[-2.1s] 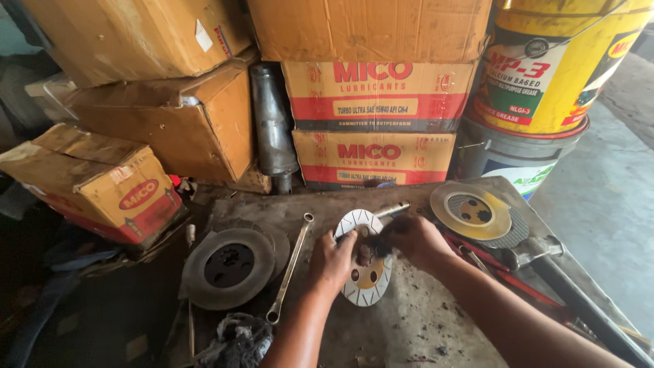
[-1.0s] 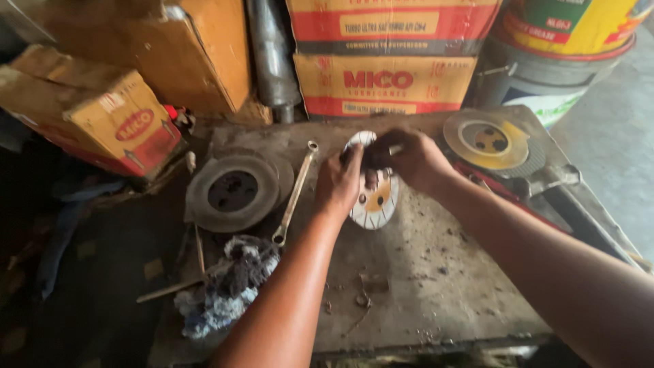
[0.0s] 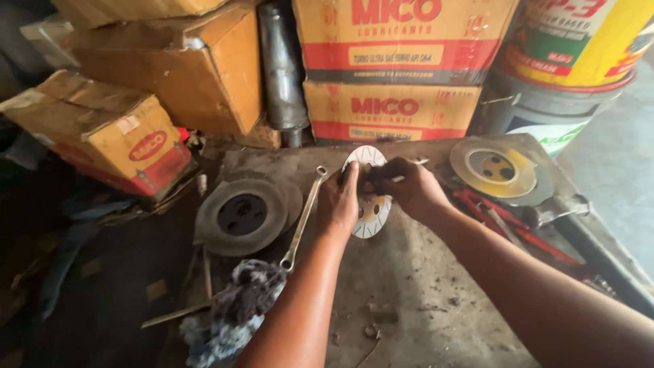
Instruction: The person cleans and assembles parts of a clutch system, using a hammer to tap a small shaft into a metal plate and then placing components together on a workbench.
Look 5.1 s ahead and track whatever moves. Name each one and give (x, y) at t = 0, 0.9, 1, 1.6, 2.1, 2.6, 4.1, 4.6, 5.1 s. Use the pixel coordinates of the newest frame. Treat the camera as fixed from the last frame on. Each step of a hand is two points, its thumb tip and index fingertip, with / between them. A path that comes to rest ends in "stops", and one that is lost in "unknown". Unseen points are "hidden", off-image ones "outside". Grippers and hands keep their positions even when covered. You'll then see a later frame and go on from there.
grooved clutch disc with yellow centre: (366, 192) (365, 184) (365, 183) (362, 186) (397, 217) (376, 205) (378, 212) (371, 209) (380, 208)
small black rag wad: (380, 179) (383, 194) (375, 196) (360, 208) (380, 166) (382, 172) (383, 181) (396, 203) (367, 236)
left hand: (353, 161)/(357, 169) (350, 156)/(363, 163) (345, 157)/(361, 164) (344, 165)/(351, 169) (383, 181)/(386, 201) (365, 169)/(364, 191) (362, 173)/(372, 192) (350, 175)/(354, 190) (355, 171)/(372, 182)
right hand: (375, 182)/(379, 172) (379, 205)/(381, 195) (368, 214)/(370, 198) (351, 225)/(357, 213) (376, 171)/(373, 154) (375, 178)/(379, 169) (385, 182)/(383, 174) (390, 216)/(394, 205) (369, 248)/(361, 230)

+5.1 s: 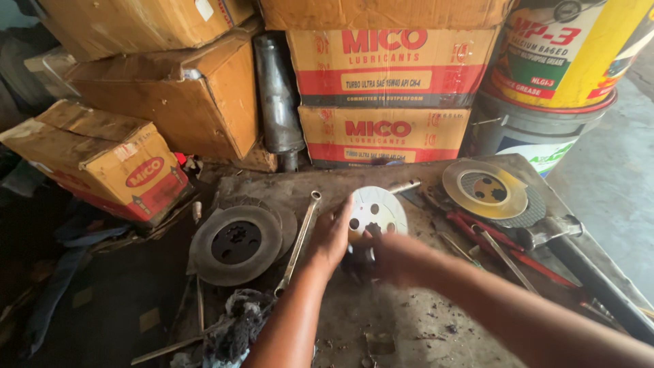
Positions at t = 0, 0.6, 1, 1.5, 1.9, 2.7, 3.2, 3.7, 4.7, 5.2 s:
grooved clutch disc with yellow centre: (373, 231) (326, 200) (333, 218) (369, 262) (368, 268) (357, 266) stops
small black rag wad: (360, 261) (386, 244) (395, 274) (416, 256) stops
short steel shaft: (403, 188) (403, 188) (403, 188) (403, 188) (385, 169) (361, 227) (349, 231) (349, 222) (375, 199) (375, 199)
left hand: (347, 195)/(364, 205) (303, 164)/(320, 181) (307, 181)/(317, 206) (352, 230)/(340, 236) (349, 246)/(344, 231) (362, 288)/(337, 247) (366, 280)/(345, 239) (362, 280)/(340, 234) (375, 257)/(374, 255) (321, 195)/(314, 199)
right hand: (363, 271)/(355, 254) (392, 250)/(382, 243) (391, 285)/(398, 279) (405, 199)/(388, 184) (395, 179)/(403, 167) (375, 227)/(376, 216) (358, 226)/(363, 219) (365, 227)/(369, 215) (378, 202)/(383, 194) (379, 200)/(387, 192)

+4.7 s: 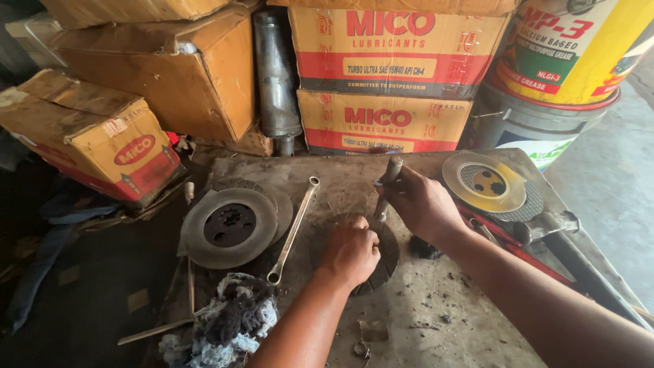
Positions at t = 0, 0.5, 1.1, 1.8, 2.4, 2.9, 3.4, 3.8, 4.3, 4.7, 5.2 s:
short steel shaft: (387, 187) (389, 186) (370, 198) (367, 206) (362, 205) (378, 190) (373, 210) (373, 205) (371, 211) (376, 208) (380, 207)
left hand: (374, 248)/(373, 245) (322, 182)/(314, 186) (337, 191)/(330, 199) (362, 262)/(344, 222) (367, 194)/(360, 185) (367, 213)/(359, 208) (376, 281)/(345, 218) (375, 281)/(345, 219) (377, 277)/(345, 213) (400, 270)/(344, 214) (390, 276)/(350, 209)
right hand: (382, 192)/(387, 183) (383, 189)/(391, 181) (371, 205)/(373, 195) (370, 214)/(372, 202) (364, 218)/(357, 202) (382, 174)/(374, 167) (371, 207)/(375, 192) (373, 199)/(382, 184) (370, 207)/(379, 199) (368, 201)/(382, 190) (374, 198)/(386, 186)

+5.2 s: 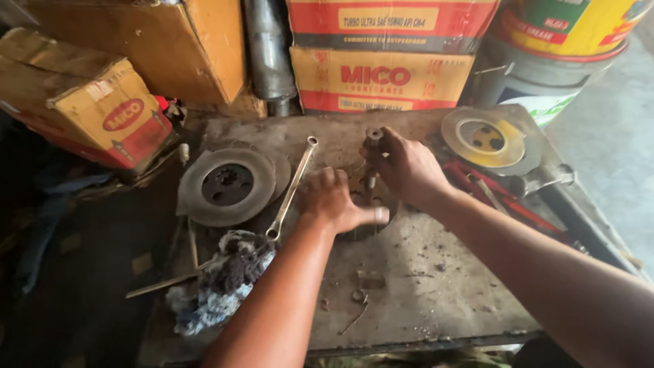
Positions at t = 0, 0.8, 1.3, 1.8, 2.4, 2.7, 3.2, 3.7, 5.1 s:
grooved clutch disc with yellow centre: (358, 199) (358, 201) (359, 202) (361, 208) (359, 193) (366, 165) (366, 158) (355, 202) (354, 206)
small black rag wad: (424, 205) (424, 205) (424, 205) (424, 205) (424, 205) (424, 205) (424, 205) (424, 205) (319, 174)
short steel shaft: (372, 159) (367, 160) (365, 162) (416, 166) (419, 181) (425, 170) (427, 165) (410, 174) (364, 170)
left hand: (383, 231)/(344, 168) (379, 223)/(332, 162) (372, 230)/(341, 165) (341, 188)/(320, 183) (327, 181)/(321, 187) (322, 160)/(322, 171) (320, 149)/(321, 147) (314, 185)/(314, 180) (345, 193)/(326, 176)
right hand: (367, 153)/(379, 141) (367, 160)/(372, 151) (365, 163)/(369, 150) (398, 139)/(402, 148) (388, 158)/(388, 169) (405, 134)/(399, 142) (405, 137)/(405, 146) (388, 164)/(399, 166) (355, 164)/(362, 162)

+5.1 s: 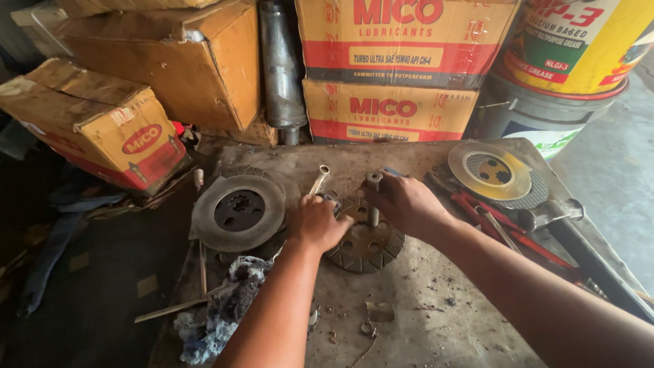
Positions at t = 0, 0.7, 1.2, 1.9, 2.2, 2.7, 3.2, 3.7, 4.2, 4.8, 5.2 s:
short steel shaft: (373, 199) (372, 190) (372, 196) (373, 189) (373, 189) (379, 196) (384, 203) (376, 197) (384, 200) stops
long-handled hammer: (591, 258) (591, 258) (591, 258) (591, 258) (591, 258) (591, 258) (591, 258) (591, 258) (614, 286) (633, 184) (570, 161)
left hand: (353, 220)/(334, 203) (370, 255)/(338, 201) (370, 257)/(338, 204) (369, 256)/(338, 203) (369, 255)/(337, 202) (370, 256)/(338, 202) (370, 255)/(339, 202) (390, 214)/(376, 212) (394, 217)/(380, 209) (397, 209)/(388, 204) (395, 212)/(389, 208)
right hand: (365, 194)/(371, 191) (370, 189)/(375, 183) (368, 191)/(378, 185) (371, 197)/(375, 192) (371, 191)/(371, 183) (374, 193)/(384, 196) (379, 204)/(390, 203) (386, 207)/(389, 179) (550, 225)/(574, 223) (520, 145)/(534, 126) (406, 171)/(396, 154)

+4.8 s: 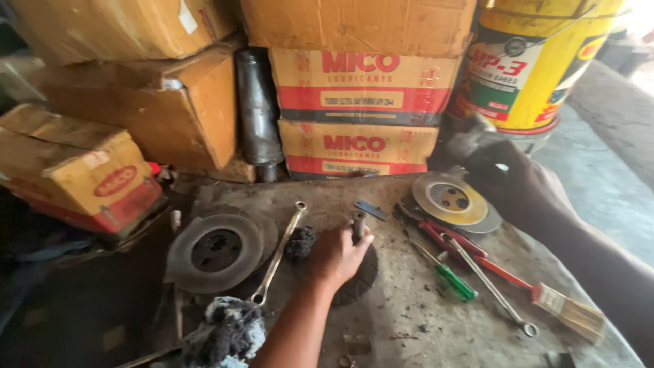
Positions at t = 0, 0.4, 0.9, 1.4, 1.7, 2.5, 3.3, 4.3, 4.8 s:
short steel shaft: (358, 228) (361, 224) (360, 226) (360, 225) (356, 225) (350, 227) (326, 212) (332, 217) (337, 217)
long-handled hammer: (547, 210) (471, 197) (475, 192) (466, 206) (468, 208) (499, 233) (484, 247) (474, 235) (442, 175)
left hand: (371, 236)/(363, 233) (369, 239)/(365, 236) (369, 240)/(363, 237) (369, 239)/(364, 236) (369, 237)/(363, 233) (366, 225)/(356, 233) (343, 207)/(338, 210) (345, 224)/(337, 226) (347, 225)/(336, 228)
right hand: (470, 177)/(481, 160) (373, 202)/(364, 188) (391, 195)/(370, 174) (382, 190)/(375, 155) (376, 193)/(368, 164) (403, 203)/(406, 190) (401, 227)/(403, 210) (391, 215)/(391, 199) (350, 190)/(336, 174)

